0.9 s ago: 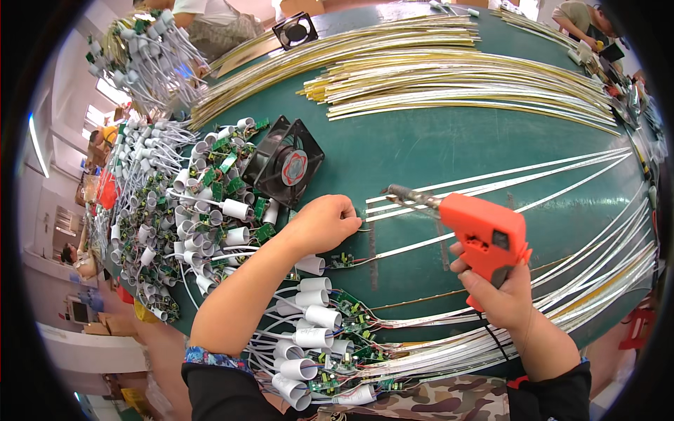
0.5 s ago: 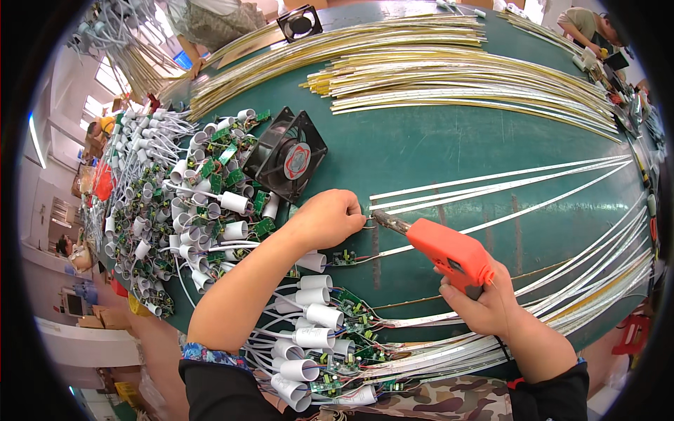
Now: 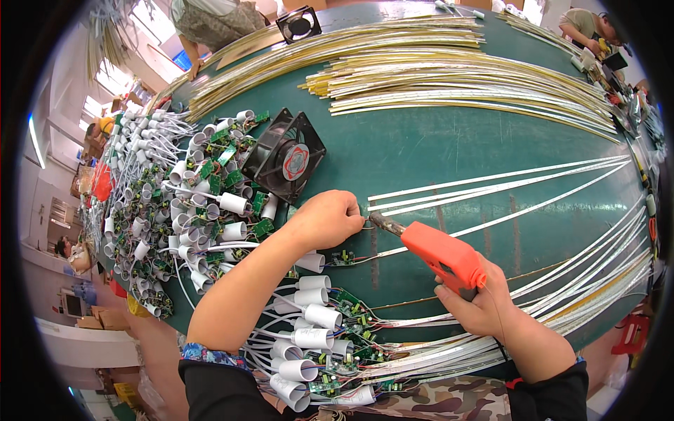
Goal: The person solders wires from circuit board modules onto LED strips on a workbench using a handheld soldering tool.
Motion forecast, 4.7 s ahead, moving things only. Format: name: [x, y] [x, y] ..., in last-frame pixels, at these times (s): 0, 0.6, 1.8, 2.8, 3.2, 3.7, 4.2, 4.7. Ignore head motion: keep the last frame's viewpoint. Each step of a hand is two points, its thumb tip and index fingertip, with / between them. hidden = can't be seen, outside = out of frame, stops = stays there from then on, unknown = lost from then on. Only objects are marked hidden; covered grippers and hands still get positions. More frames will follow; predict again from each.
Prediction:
orange soldering gun: [440, 253] [455, 248] [459, 247] [453, 243] [444, 245] [446, 243] [452, 241] [457, 241]
left hand: [360, 222]/[348, 223] [359, 222]/[347, 223] [343, 232]/[352, 223] [347, 226]/[356, 220] [349, 229]/[359, 221] [349, 229]/[358, 221] [348, 229]/[358, 222] [351, 224]/[360, 218]
right hand: [440, 295]/[443, 250] [448, 292]/[452, 247] [453, 291]/[459, 246] [449, 289]/[455, 243] [441, 290]/[445, 247] [442, 289]/[446, 245] [445, 288]/[452, 242] [450, 288]/[457, 241]

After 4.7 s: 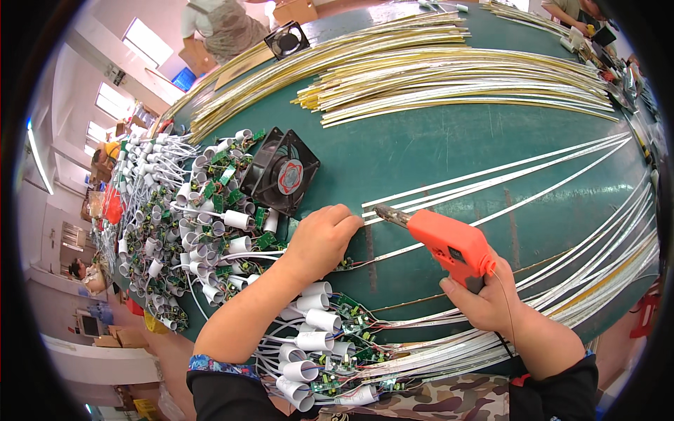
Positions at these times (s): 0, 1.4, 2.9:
orange soldering gun: [449, 240] [441, 246] [473, 235]
white LED strip: [497, 180] [497, 180] [514, 210]
left hand: [349, 231]/[357, 224] [351, 235]/[359, 227] [342, 276]/[347, 257]
right hand: [445, 286]/[450, 240] [440, 290]/[444, 246] [465, 284]/[469, 246]

